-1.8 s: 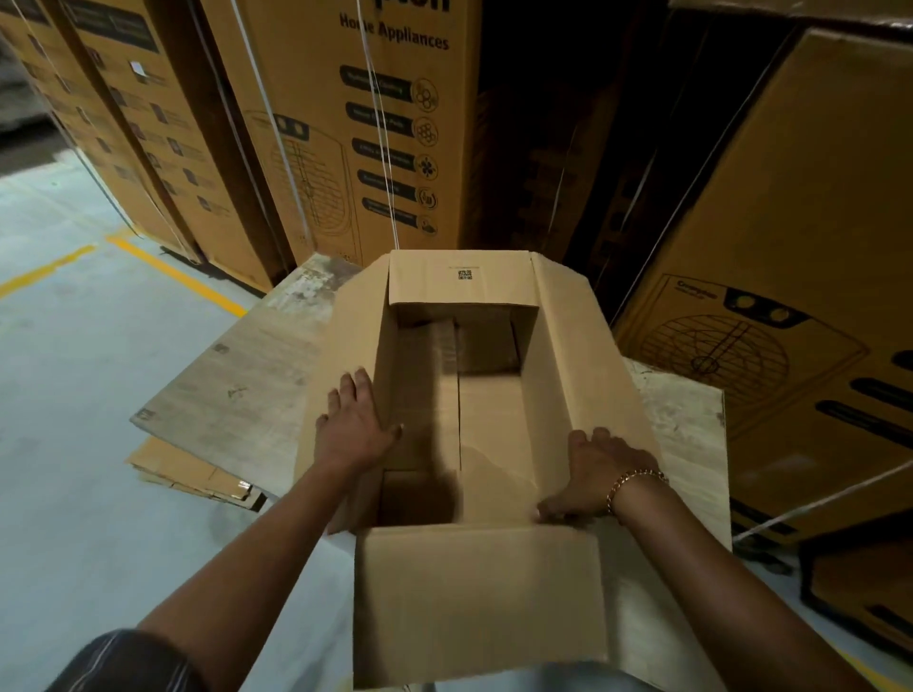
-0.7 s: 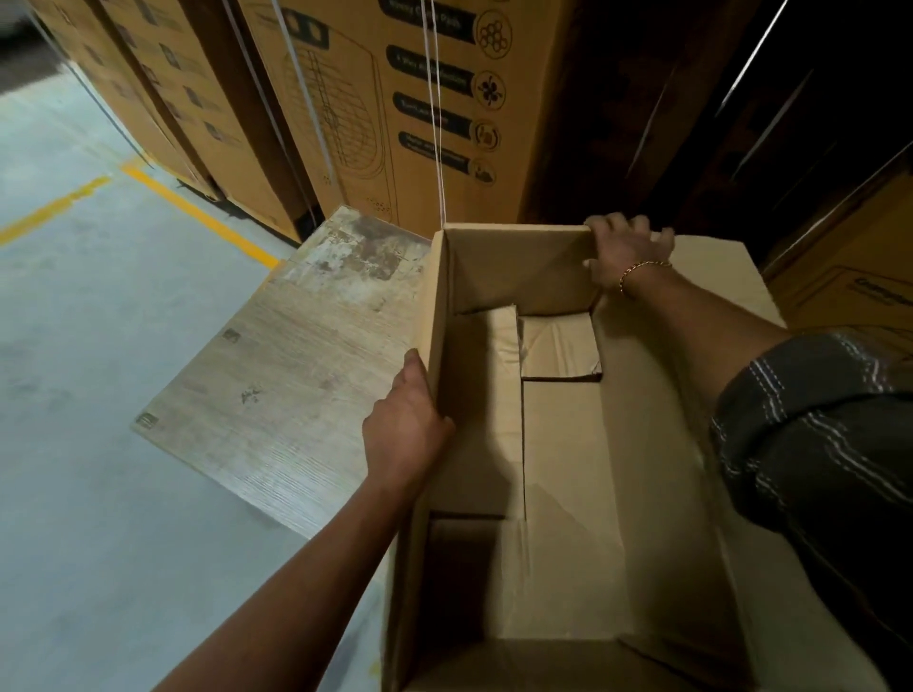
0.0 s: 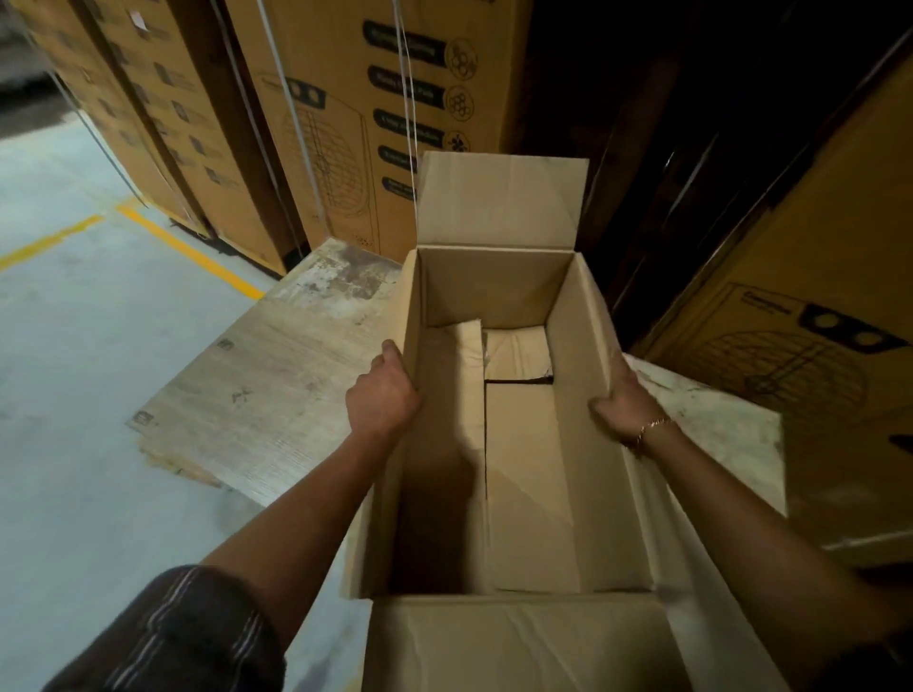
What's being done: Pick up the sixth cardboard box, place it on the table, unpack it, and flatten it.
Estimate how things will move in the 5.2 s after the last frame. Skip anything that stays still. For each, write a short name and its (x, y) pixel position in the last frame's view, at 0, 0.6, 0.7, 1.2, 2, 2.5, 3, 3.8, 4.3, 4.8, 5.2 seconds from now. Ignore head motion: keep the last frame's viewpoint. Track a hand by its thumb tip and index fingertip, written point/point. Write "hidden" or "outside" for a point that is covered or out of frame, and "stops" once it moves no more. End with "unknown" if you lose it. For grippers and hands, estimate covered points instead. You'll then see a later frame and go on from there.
Mi cardboard box with orange tape: (499, 428) (517, 474) (527, 470) (534, 379) (568, 374) (473, 422) (458, 440) (470, 442) (467, 464) (465, 484) (485, 455)
left hand: (411, 383)/(389, 348) (382, 576)/(391, 533) (391, 572)/(404, 527) (431, 456)/(431, 474) (467, 386)/(483, 394) (265, 477)/(314, 479) (387, 479)/(372, 416) (437, 492)/(463, 394) (431, 576)/(437, 529) (416, 581)/(393, 592) (362, 481)/(339, 460)
right hand: (586, 402)/(609, 340) (643, 598)/(638, 524) (658, 577)/(665, 495) (496, 436)/(531, 402) (656, 508)/(700, 445) (396, 528)/(427, 437) (453, 481)/(527, 414) (524, 451)/(546, 447) (617, 434)/(621, 453) (593, 463)/(588, 441) (670, 484)/(665, 460)

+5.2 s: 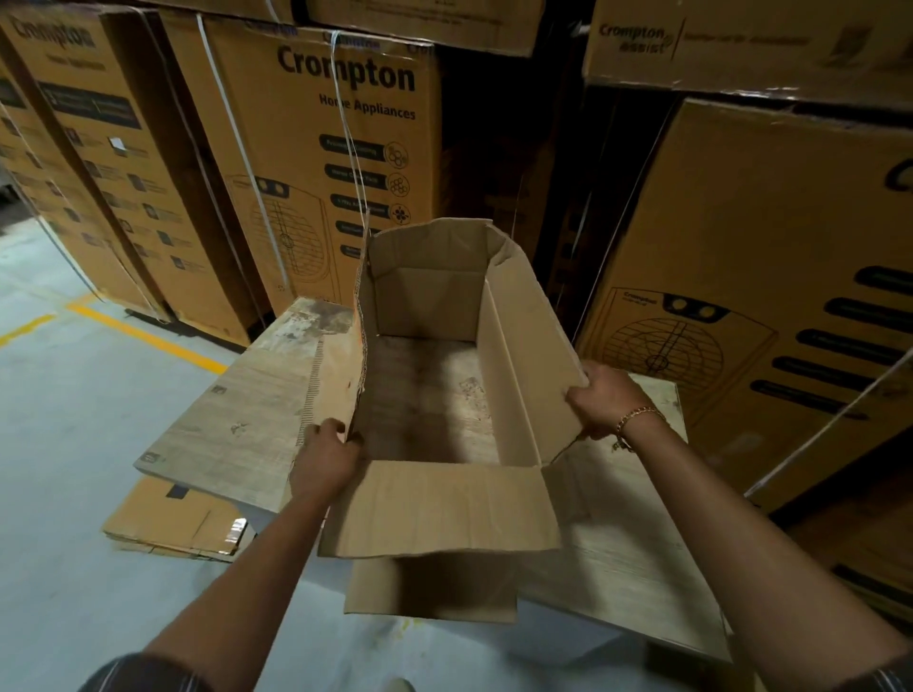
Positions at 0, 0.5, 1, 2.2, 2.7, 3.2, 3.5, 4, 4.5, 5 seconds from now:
Mi cardboard box with orange tape: (449, 399) (426, 389) (409, 355) (414, 401) (407, 413) (414, 418) (425, 464) (435, 469) (429, 461) (278, 431)
left hand: (363, 437)/(342, 433) (318, 382)/(325, 386) (441, 407)/(433, 366) (355, 492)/(388, 423) (314, 430)/(332, 414) (289, 456)/(334, 436) (283, 553)/(335, 527) (306, 527)/(296, 538) (298, 499)/(284, 498) (98, 481)/(99, 511)
right hand: (565, 388)/(562, 378) (572, 407)/(574, 399) (592, 353)/(569, 368) (496, 527)/(496, 447) (513, 489)/(505, 446) (522, 510)/(505, 464) (498, 630)/(467, 570) (536, 586)/(563, 611) (534, 566)/(564, 581) (410, 501)/(447, 508)

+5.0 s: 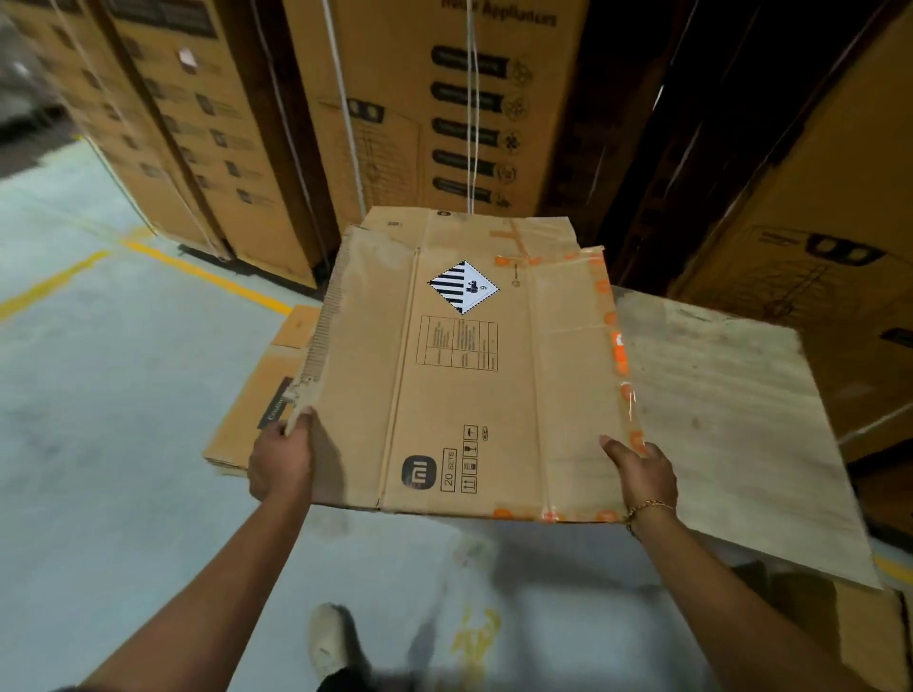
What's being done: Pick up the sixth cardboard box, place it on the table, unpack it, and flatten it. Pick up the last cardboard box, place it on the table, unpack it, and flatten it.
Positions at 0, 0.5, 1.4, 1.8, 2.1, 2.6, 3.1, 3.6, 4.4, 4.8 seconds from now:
Mi cardboard box with orange tape: (464, 364) (259, 295) (187, 312) (229, 335) (262, 361) (287, 393) (290, 394) (272, 379) stops
left hand: (299, 408)/(297, 437) (75, 328)/(83, 356) (34, 333)/(41, 346) (114, 355)/(118, 364) (169, 382)/(173, 388) (205, 419)/(209, 426) (221, 422)/(211, 420) (201, 349)/(202, 340) (241, 234)/(275, 230) (412, 349)/(441, 336)
right hand: (605, 433)/(626, 441) (359, 347)/(387, 359) (253, 351)/(281, 366) (281, 376)/(300, 387) (308, 397)/(321, 405) (325, 438)/(340, 446) (322, 443)/(346, 446) (267, 367)/(299, 366) (293, 288)/(346, 309) (447, 424)/(505, 451)

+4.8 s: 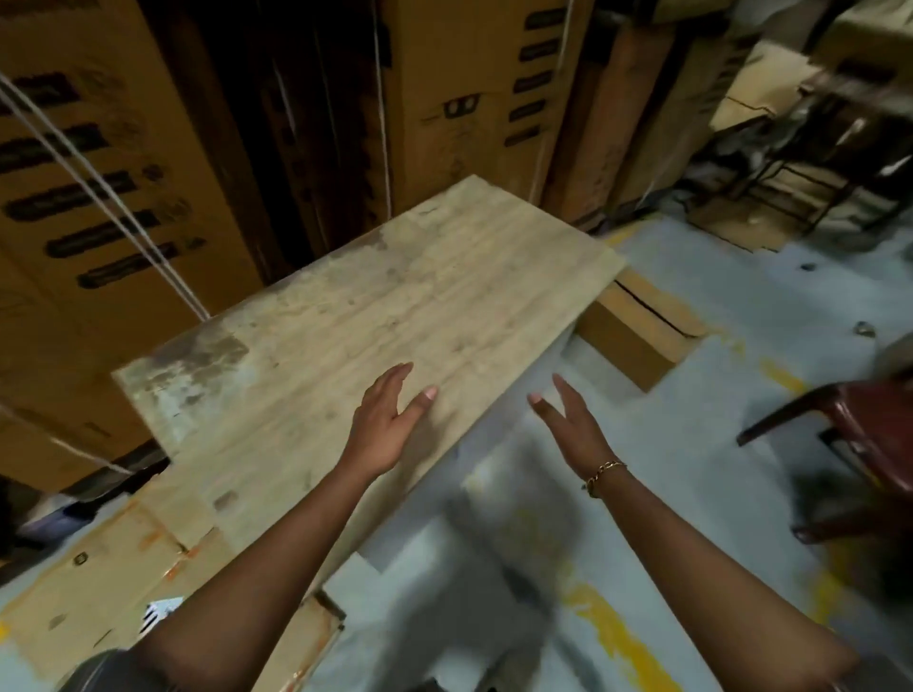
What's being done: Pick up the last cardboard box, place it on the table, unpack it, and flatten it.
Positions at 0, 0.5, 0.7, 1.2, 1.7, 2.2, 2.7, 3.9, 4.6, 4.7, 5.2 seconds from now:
plain brown cardboard box with torn flap: (639, 325) (639, 325) (639, 325) (639, 325) (639, 325) (639, 325) (643, 311) (694, 161) (509, 231) (485, 238) (469, 257)
left hand: (431, 387)/(413, 362) (645, 289)/(614, 289) (682, 253)/(650, 262) (733, 232)/(704, 241) (756, 254)/(729, 268) (682, 311)/(664, 327) (670, 322)/(653, 336) (772, 159)/(732, 182) (583, 229)/(550, 260) (550, 243)/(523, 270) (521, 267)/(489, 304)
right hand: (533, 392)/(553, 370) (708, 312)/(714, 309) (736, 278)/(737, 287) (795, 250)/(788, 258) (789, 249)/(777, 261) (712, 293)/(711, 296) (693, 309)/(694, 312) (797, 128)/(778, 137) (599, 176)/(580, 185) (573, 184)/(557, 193) (554, 233)/(521, 220)

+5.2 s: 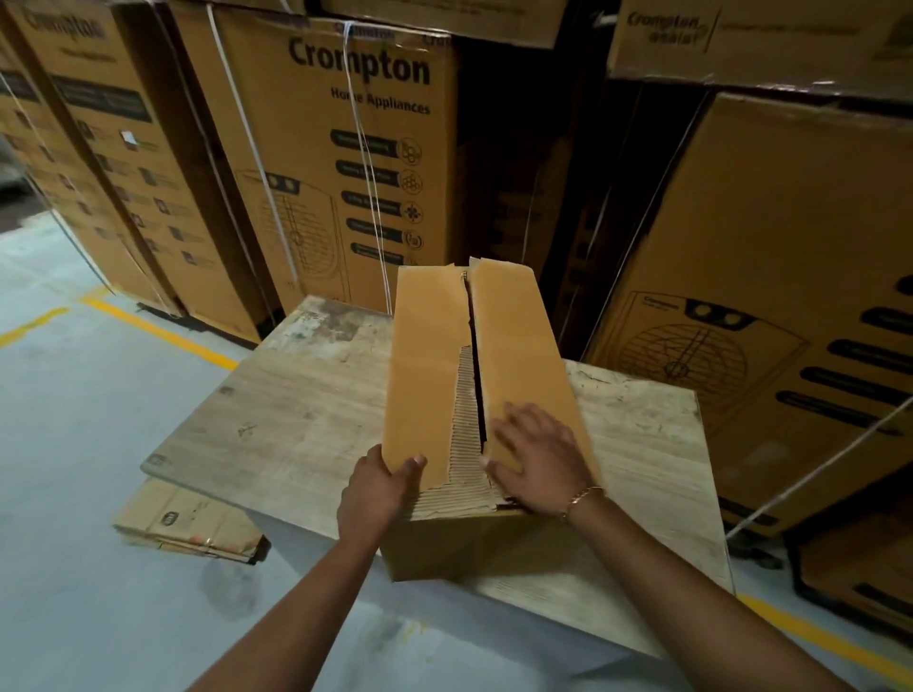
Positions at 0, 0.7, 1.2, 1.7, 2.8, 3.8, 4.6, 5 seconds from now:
plain brown cardboard box with torn flap: (478, 414) (512, 417) (486, 422) (483, 414) (482, 420) (499, 430) (502, 432) (488, 419)
left hand: (422, 447)/(393, 450) (506, 495)/(443, 436) (356, 437)/(358, 382) (405, 473)/(370, 460) (443, 533)/(399, 462) (411, 363)/(390, 322) (416, 369)/(398, 322) (415, 361)/(394, 326)
right hand: (482, 456)/(490, 418) (644, 463)/(658, 438) (582, 481)/(608, 452) (546, 460)/(549, 425) (556, 532)/(588, 431) (488, 307)/(485, 307) (496, 297)/(499, 272) (546, 379)/(565, 339)

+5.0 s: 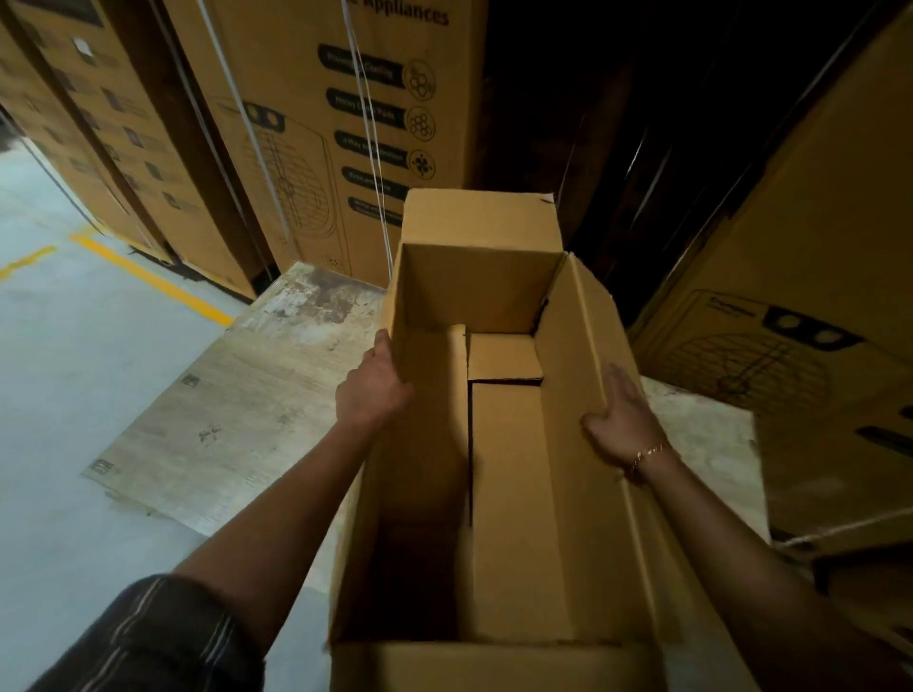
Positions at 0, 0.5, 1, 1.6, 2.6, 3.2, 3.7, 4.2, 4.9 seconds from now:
plain brown cardboard box with torn flap: (499, 442) (498, 515) (515, 496) (392, 413) (448, 483) (410, 493) (412, 472) (428, 488) (457, 574)
left hand: (409, 380)/(384, 330) (365, 592)/(355, 543) (406, 581)/(416, 555) (322, 492)/(338, 486) (265, 530)/(312, 522) (370, 507)/(341, 441) (431, 497)/(414, 446) (436, 512)/(420, 442) (420, 683)/(427, 596)
right hand: (581, 416)/(610, 361) (634, 618)/(626, 546) (573, 563)/(600, 490) (434, 467)/(483, 408) (362, 619)/(435, 475) (442, 519)/(512, 440) (457, 491)/(503, 449) (576, 455)/(592, 487) (619, 445)/(629, 477)

